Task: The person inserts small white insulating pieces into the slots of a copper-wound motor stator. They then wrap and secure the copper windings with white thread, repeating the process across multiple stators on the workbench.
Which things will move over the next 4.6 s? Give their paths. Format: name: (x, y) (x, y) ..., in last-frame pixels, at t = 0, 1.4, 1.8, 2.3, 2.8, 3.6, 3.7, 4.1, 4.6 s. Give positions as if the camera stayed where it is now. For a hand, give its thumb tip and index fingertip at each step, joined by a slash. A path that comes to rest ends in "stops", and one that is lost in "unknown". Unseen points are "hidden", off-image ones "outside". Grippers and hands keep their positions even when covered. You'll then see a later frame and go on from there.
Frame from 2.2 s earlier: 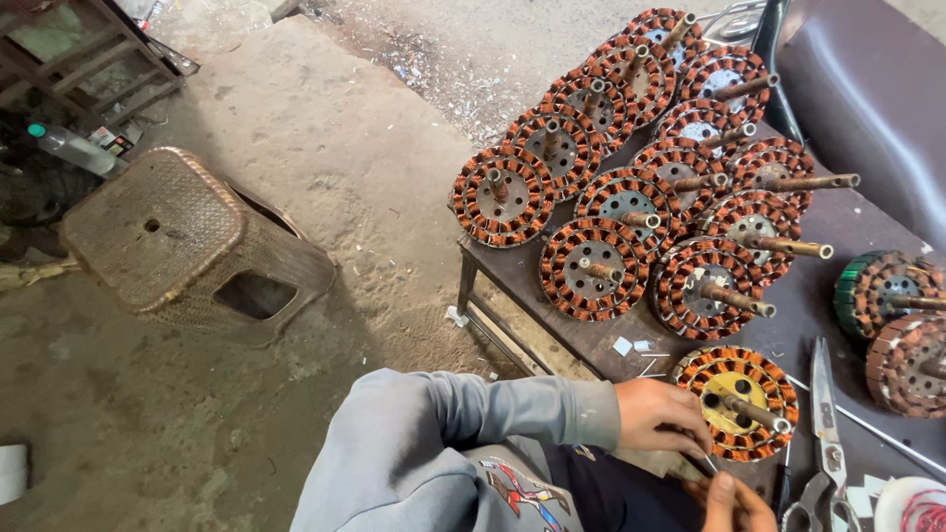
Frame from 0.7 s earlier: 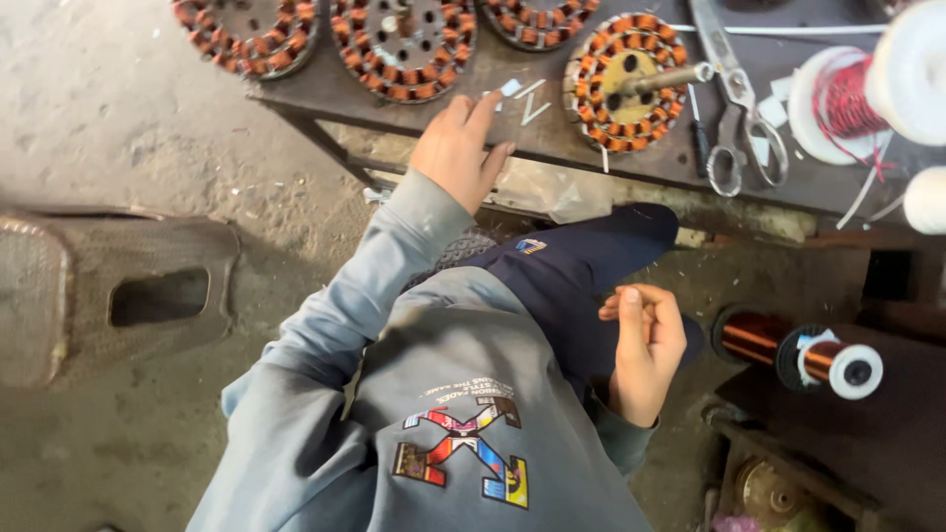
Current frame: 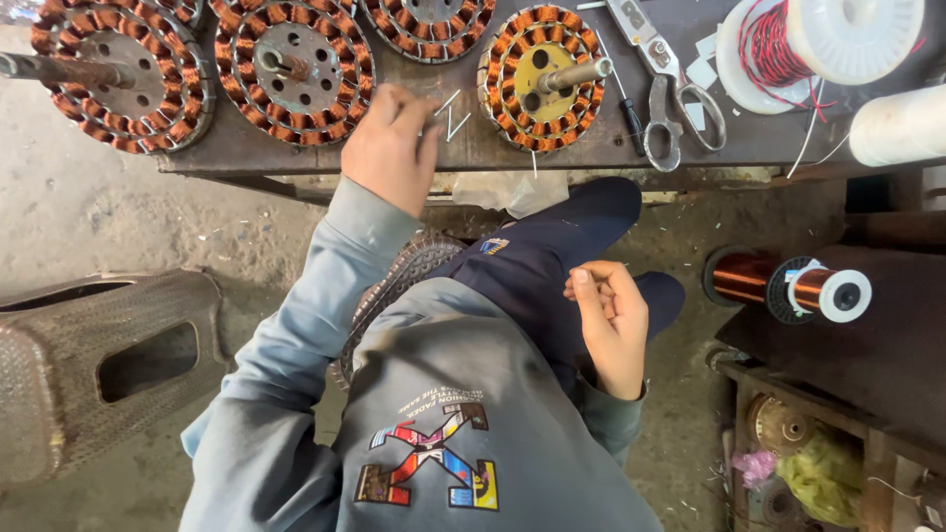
thin white insulating sleeve: (446, 102) (665, 273) (687, 286) (654, 254) (646, 177) (692, 176) (691, 177) (690, 181) (700, 183)
left hand: (435, 132)/(432, 111) (562, 165)/(566, 151) (597, 133)/(608, 110) (611, 160)/(623, 150) (636, 150)/(643, 135) (640, 163)/(649, 146) stops
right hand: (580, 275)/(576, 275) (663, 279)/(671, 270) (678, 282)/(688, 278) (658, 262)/(678, 254) (668, 181)/(675, 169) (705, 178)/(717, 173) (703, 179)/(715, 173) (702, 181)/(714, 177) (708, 187)/(715, 185)

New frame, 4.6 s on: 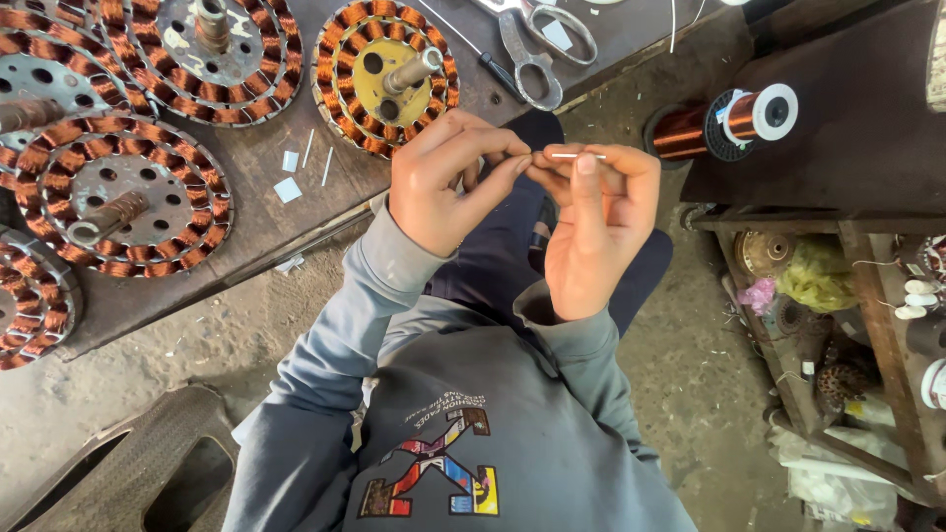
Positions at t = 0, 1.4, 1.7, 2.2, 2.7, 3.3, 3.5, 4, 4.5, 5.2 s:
thin white insulating sleeve: (578, 155) (535, 162) (500, 158) (488, 160) (464, 148) (436, 133) stops
thin white insulating sleeve: (327, 166) (327, 166) (327, 166) (327, 166) (327, 166) (327, 166) (327, 166) (327, 166) (327, 166) (516, 248)
left hand: (515, 162)/(515, 145) (490, 164)/(501, 151) (482, 174)/(489, 133) (472, 178)/(473, 159) (447, 203)/(449, 183) (398, 213)/(383, 191) (358, 211)/(355, 202) (320, 203)/(291, 170) (334, 194)/(307, 150) (477, 268)/(468, 243)
right hand: (585, 161)/(592, 152) (530, 166)/(542, 159) (493, 171)/(509, 158) (493, 160)/(505, 156) (510, 205)/(518, 206) (571, 205)/(557, 221) (568, 208)/(555, 219) (545, 209)/(535, 226) (528, 226)/(524, 232) (512, 261)/(514, 249)

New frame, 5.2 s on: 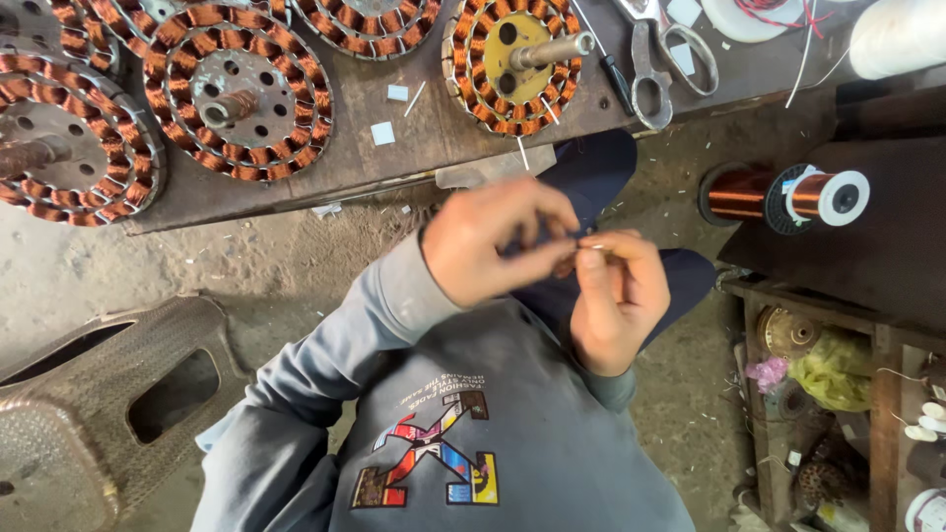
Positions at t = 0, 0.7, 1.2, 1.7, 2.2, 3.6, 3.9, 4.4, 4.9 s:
thin white insulating sleeve: (591, 247) (661, 252) (650, 208) (633, 185) (618, 184) (614, 179) (619, 178) (610, 170) (615, 168)
left hand: (559, 252)/(562, 224) (505, 141)/(494, 133) (588, 178)/(590, 159) (591, 180)/(613, 135) (583, 175)/(609, 119) (576, 178)/(609, 112) (566, 155)/(595, 113) (561, 148)/(588, 113) (568, 141)/(606, 81)
right hand: (588, 257)/(593, 247) (664, 259)/(682, 246) (651, 214)/(674, 210) (634, 186)/(662, 175) (617, 185)/(644, 173) (608, 178)/(644, 171) (613, 178)/(651, 173) (607, 168)/(642, 164) (614, 163)/(649, 159)

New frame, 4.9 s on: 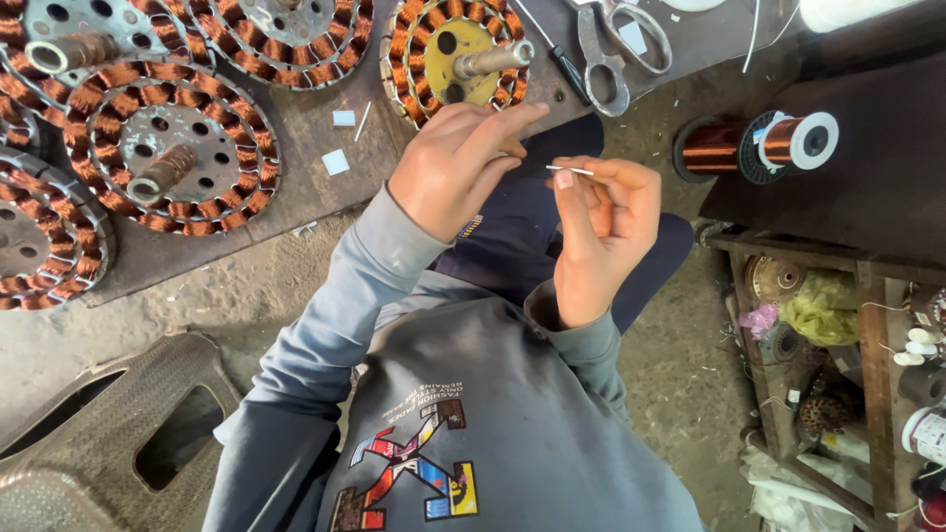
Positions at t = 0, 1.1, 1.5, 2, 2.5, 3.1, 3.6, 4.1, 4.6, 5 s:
thin white insulating sleeve: (569, 170) (539, 157) (531, 156) (522, 153) (506, 147) (487, 139) stops
thin white insulating sleeve: (362, 121) (362, 121) (362, 121) (362, 121) (362, 121) (391, 157) (418, 192) (580, 329) (543, 267) (524, 206)
left hand: (512, 161)/(538, 101) (514, 148)/(539, 101) (508, 147)/(534, 96) (506, 155)/(535, 99) (503, 158)/(522, 106) (362, 149)/(368, 124) (407, 204)/(415, 180) (576, 344)/(566, 327) (440, 211)/(439, 186) (525, 239)/(537, 223)
right hand: (563, 176)/(597, 167) (529, 164)/(543, 154) (526, 163)/(537, 157) (544, 158)/(552, 157) (537, 185)/(542, 196) (595, 259)/(585, 261) (628, 307)/(619, 305) (586, 339)/(585, 329) (564, 265)/(561, 262) (539, 203)/(537, 202)

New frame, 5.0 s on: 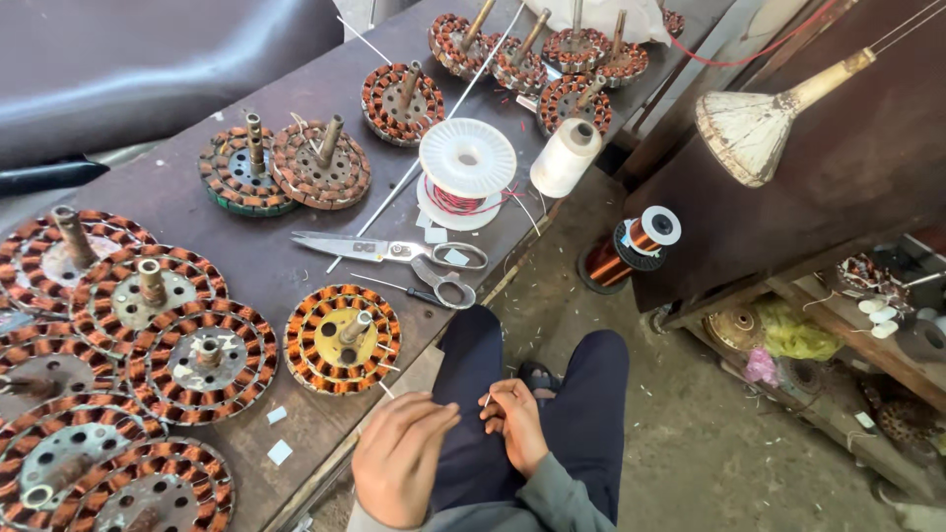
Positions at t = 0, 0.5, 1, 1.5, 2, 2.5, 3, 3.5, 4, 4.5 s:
thin white insulating sleeve: (486, 399) (500, 373) (527, 323) (515, 342) (515, 338) (504, 347) (504, 346) (507, 347) (491, 352) (477, 362)
left hand: (450, 424)/(446, 408) (466, 400)/(477, 377) (481, 376)/(473, 367) (487, 371)/(480, 366) (495, 367)/(486, 362) (497, 370)/(480, 345) (480, 366)/(476, 342) (471, 366)/(468, 331) (471, 367)/(477, 336) (452, 371)/(454, 341)
right hand: (495, 390)/(494, 390) (496, 378)/(495, 377) (535, 324)/(531, 320) (520, 348)/(529, 342) (520, 343)/(523, 340) (509, 346)/(513, 345) (508, 349)/(517, 338) (506, 348)/(522, 338) (489, 352)/(505, 345) (475, 360)/(491, 352)

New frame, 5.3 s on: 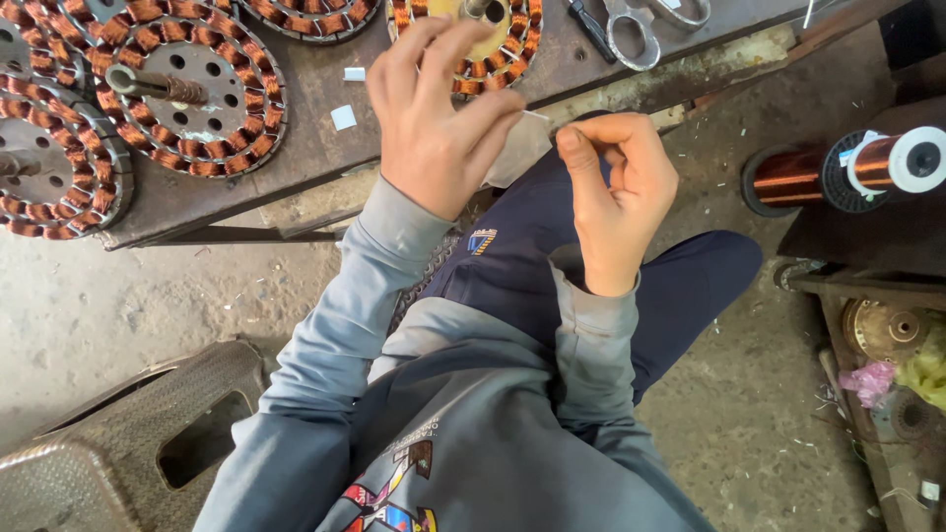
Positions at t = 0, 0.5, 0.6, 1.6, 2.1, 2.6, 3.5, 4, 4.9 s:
thin white insulating sleeve: (535, 115) (500, 91) (490, 84) hidden hidden hidden hidden hidden hidden
thin white insulating sleeve: hidden hidden hidden hidden hidden hidden (441, 222) (456, 208) (486, 116)
larger white paper square: (343, 117) (343, 117) (343, 117) (332, 134) (327, 143) (348, 91) (343, 149) stops
left hand: (509, 111)/(515, 94) (516, 111)/(519, 82) (477, 124)/(477, 93) (315, 152)/(321, 131) (311, 121)/(301, 112) (342, 101)/(340, 80) (431, 222)/(418, 201) (432, 212)/(433, 200) (505, 206)/(508, 178)
right hand: (563, 129)/(578, 130) (561, 144)/(573, 144) (575, 143)/(589, 141) (439, 282)/(452, 271) (377, 238)/(390, 238) (390, 220)/(397, 224) (449, 226)/(445, 214) (464, 210)/(467, 206) (483, 127)/(496, 120)

